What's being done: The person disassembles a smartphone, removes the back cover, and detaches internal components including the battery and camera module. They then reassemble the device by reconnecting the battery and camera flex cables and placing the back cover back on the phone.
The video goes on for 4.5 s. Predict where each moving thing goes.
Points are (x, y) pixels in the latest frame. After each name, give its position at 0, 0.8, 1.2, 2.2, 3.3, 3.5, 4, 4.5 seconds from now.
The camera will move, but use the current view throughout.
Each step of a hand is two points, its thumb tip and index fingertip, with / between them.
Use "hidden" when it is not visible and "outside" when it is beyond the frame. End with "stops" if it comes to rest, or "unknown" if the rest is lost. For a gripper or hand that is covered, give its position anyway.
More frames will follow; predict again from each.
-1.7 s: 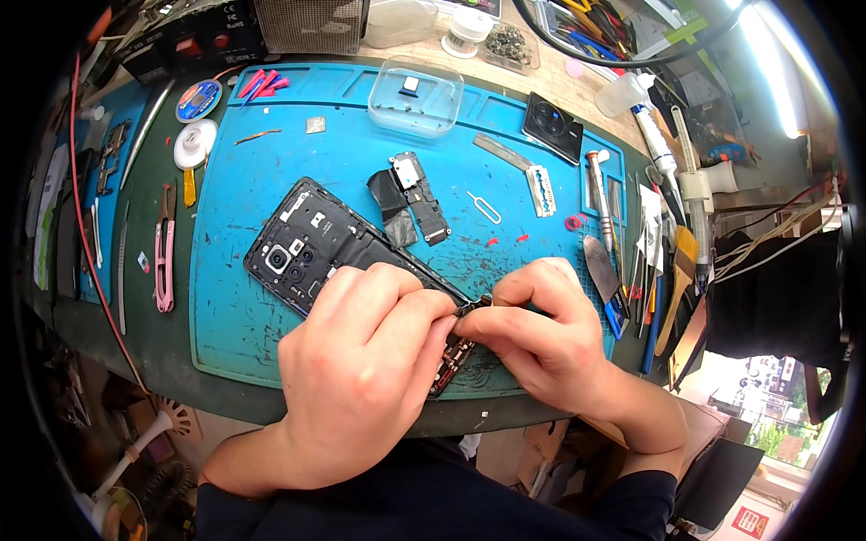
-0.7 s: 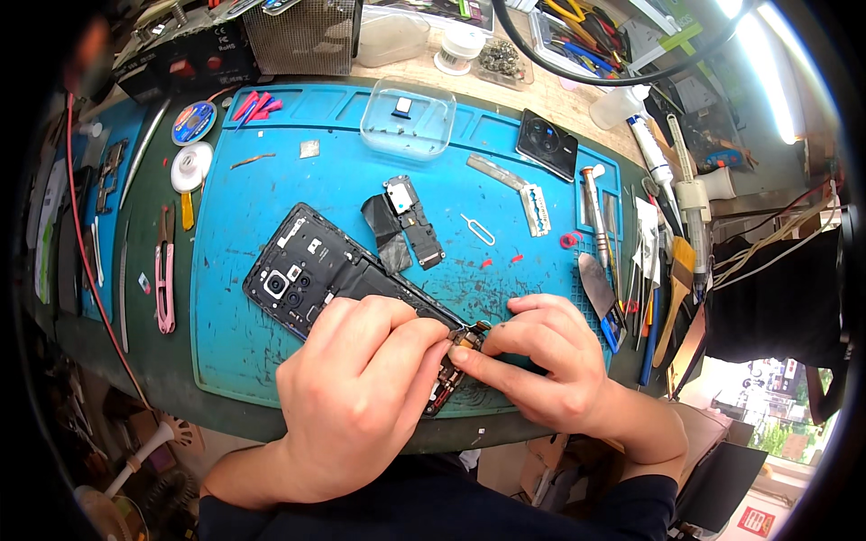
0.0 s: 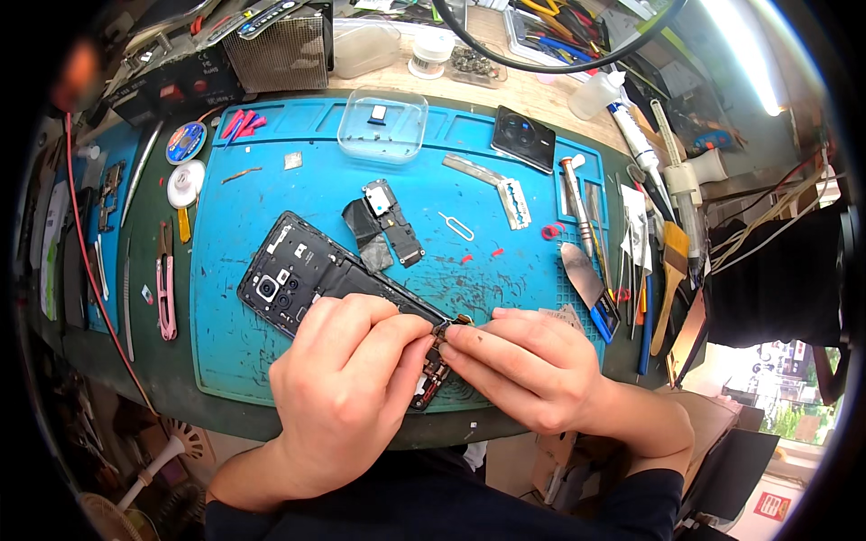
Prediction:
left hand: (410, 341)/(417, 329) (395, 392)/(408, 378) (410, 409)/(415, 374) (393, 403)/(417, 363) (406, 409)/(414, 379) (408, 407)/(417, 381) (409, 411)/(418, 383) (415, 412)/(423, 384)
right hand: (485, 375)/(457, 343) (486, 386)/(460, 346) (486, 384)/(460, 340) (481, 382)/(455, 345) (479, 383)/(455, 346) (484, 380)/(456, 347) (487, 382)/(454, 364) (492, 382)/(453, 365)

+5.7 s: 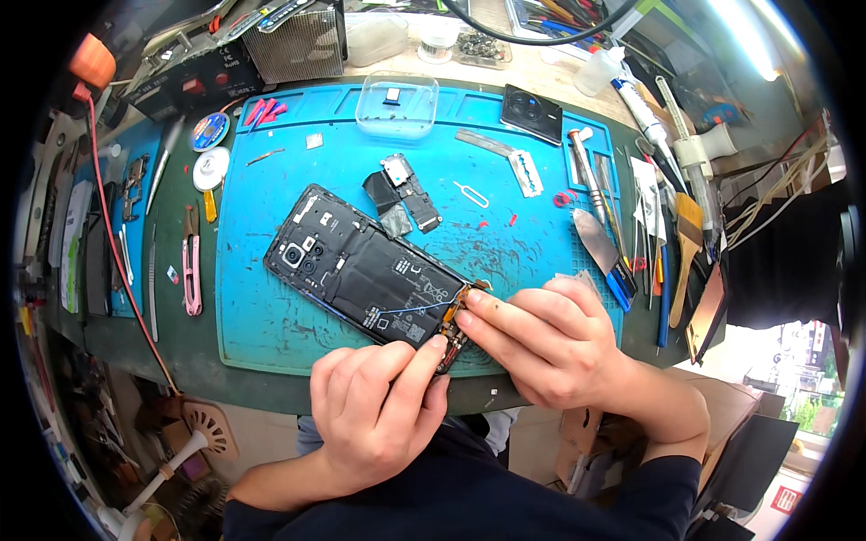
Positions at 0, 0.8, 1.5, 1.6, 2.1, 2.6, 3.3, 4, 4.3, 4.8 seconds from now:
left hand: (430, 377)/(439, 340) (414, 372)/(432, 329) (407, 370)/(426, 331) (405, 368)/(427, 329) (397, 365)/(430, 321) (405, 372)/(420, 325) (412, 369)/(435, 307) (420, 383)/(443, 318) (420, 384)/(450, 328) (412, 379)/(450, 325)
right hand: (509, 351)/(478, 309) (493, 351)/(475, 310) (485, 351)/(471, 310) (484, 351)/(472, 312) (484, 348)/(472, 317) (483, 349)/(473, 317) (499, 349)/(474, 311) stops

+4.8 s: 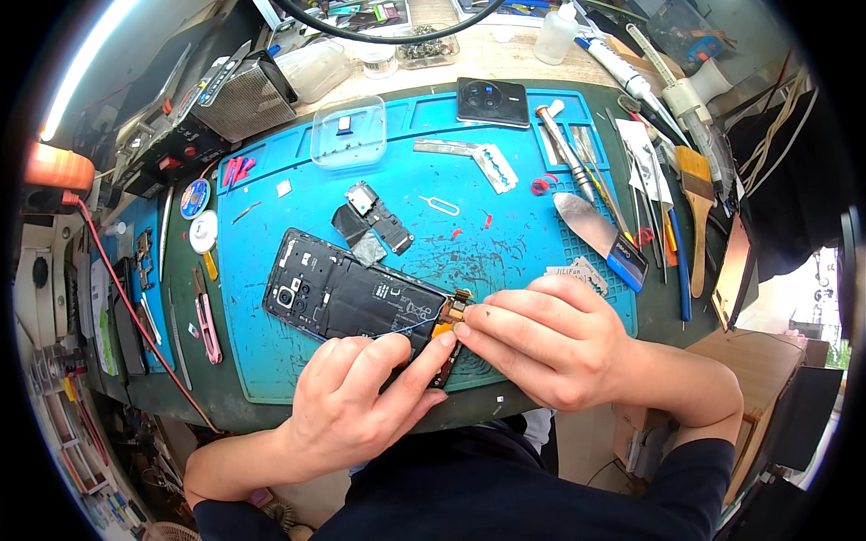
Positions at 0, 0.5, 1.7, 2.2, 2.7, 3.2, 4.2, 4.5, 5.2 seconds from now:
left hand: (424, 393)/(447, 337) (414, 378)/(447, 336) (412, 373)/(440, 344) (405, 375)/(441, 343) (410, 370)/(442, 338) (411, 370)/(444, 335) (411, 365)/(436, 331) (422, 370)/(434, 314) (429, 374)/(450, 317)
right hand: (505, 358)/(482, 325) (503, 358)/(480, 327) (503, 356)/(482, 325) (505, 356)/(482, 325) (505, 356)/(482, 326) (503, 356)/(480, 326) (520, 331)/(494, 302) (527, 314)/(496, 279) (484, 277)/(487, 269)

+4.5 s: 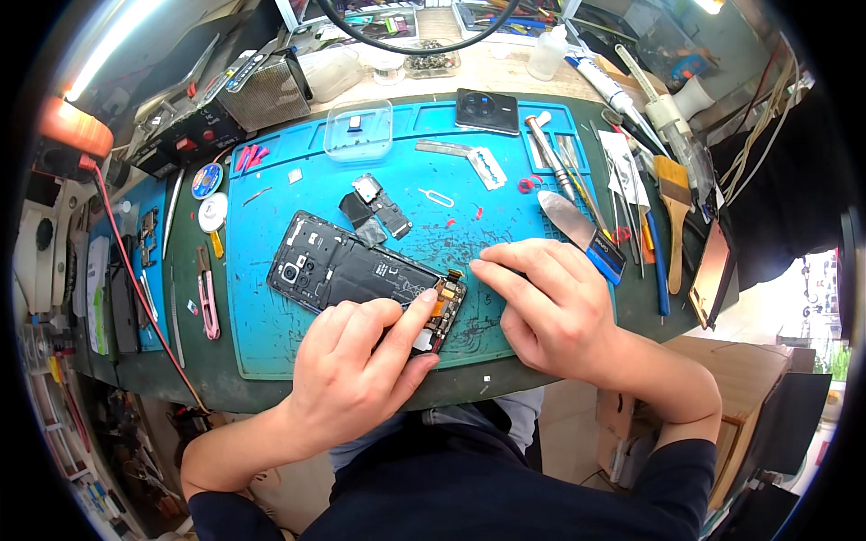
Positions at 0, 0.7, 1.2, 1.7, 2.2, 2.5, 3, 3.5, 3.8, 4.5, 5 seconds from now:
metal tweezers with yellow label: (583, 193) (583, 193) (583, 193) (583, 193) (583, 193) (583, 193) (583, 193) (583, 193) (583, 193) (583, 193) (667, 163)
left hand: (413, 353)/(427, 296) (419, 358)/(441, 300) (425, 359)/(440, 298) (418, 360)/(434, 310) (412, 357)/(433, 306) (410, 357)/(433, 306) (402, 354)/(432, 304) (409, 350)/(437, 299) (410, 351)/(436, 299) (394, 350)/(423, 296) (415, 333)/(424, 271)
right hand: (512, 303)/(485, 266) (474, 266)/(476, 257) (493, 320)/(463, 296) (490, 325)/(464, 296) (494, 331)/(462, 297) (495, 331)/(463, 297) (494, 323)/(467, 293) (469, 257)/(472, 250) (457, 284)/(452, 272) (614, 201)/(614, 176) (643, 139)/(634, 115)

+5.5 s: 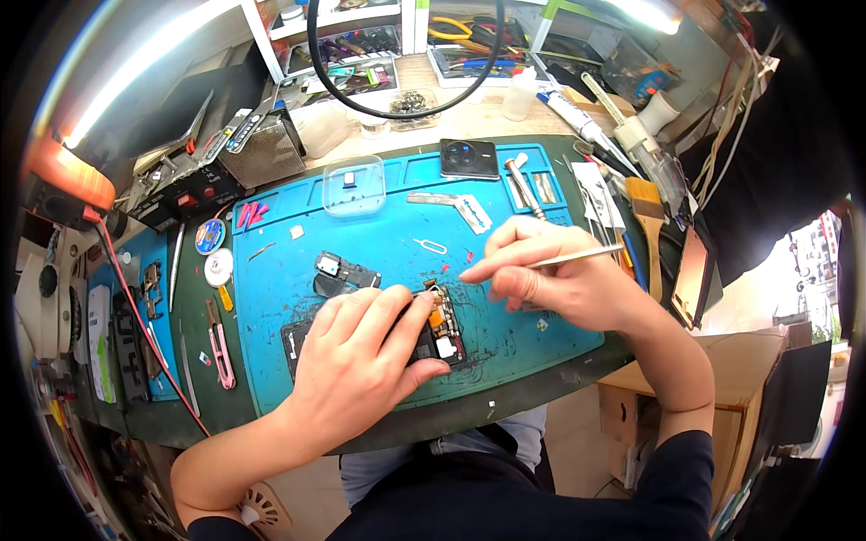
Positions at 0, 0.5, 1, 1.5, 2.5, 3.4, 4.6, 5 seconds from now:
metal tweezers with yellow label: (558, 260) (510, 230) (508, 232) (509, 240) (512, 241) (516, 255) (517, 268) (517, 269)
left hand: (435, 371)/(422, 302) (448, 386)/(424, 310) (447, 384)/(420, 313) (449, 387)/(432, 314) (443, 386)/(435, 315) (440, 381)/(414, 304) (441, 375)/(408, 303) (441, 372)/(413, 304)
right hand: (489, 283)/(472, 283) (471, 245)/(467, 268) (470, 252)/(463, 274) (466, 269)/(459, 280) (463, 273)/(462, 284) (462, 282)/(454, 284) (454, 300)/(449, 288) (454, 301)/(449, 288)

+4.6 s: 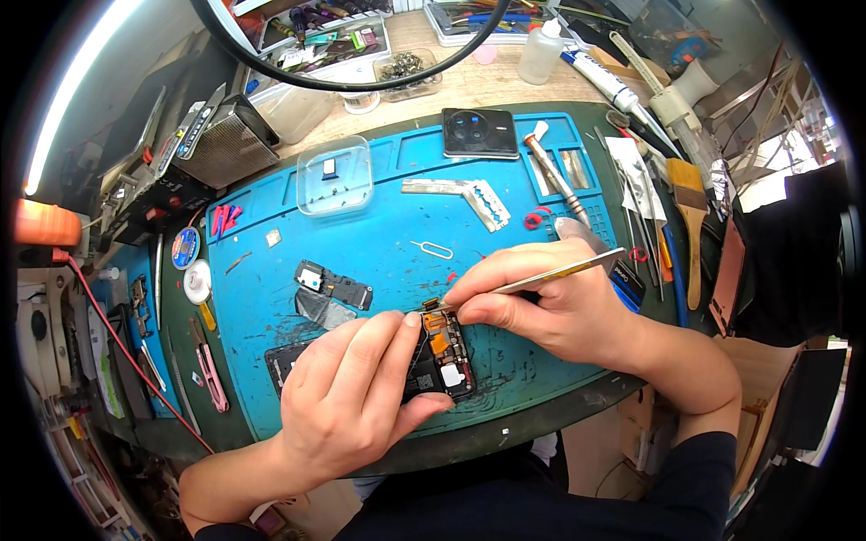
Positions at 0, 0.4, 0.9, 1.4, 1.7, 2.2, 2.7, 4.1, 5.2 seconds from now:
metal tweezers with yellow label: (541, 279) (541, 279) (541, 282) (547, 268) (549, 269) (545, 271) (546, 273) (559, 272) (524, 379)
left hand: (448, 399)/(407, 317) (447, 395)/(413, 318) (441, 387)/(416, 317) (441, 389)/(416, 319) (437, 389)/(429, 319) (432, 387)/(431, 319) (434, 383)/(429, 320) (422, 384)/(426, 322) (416, 378)/(424, 308)
right hand: (462, 316)/(457, 298) (462, 316)/(457, 298) (465, 315)/(456, 301) (476, 294)/(470, 297) (476, 298)/(473, 298) (475, 299)/(472, 298) (477, 298)/(475, 298) (484, 300)/(477, 297) (479, 316)/(452, 301)

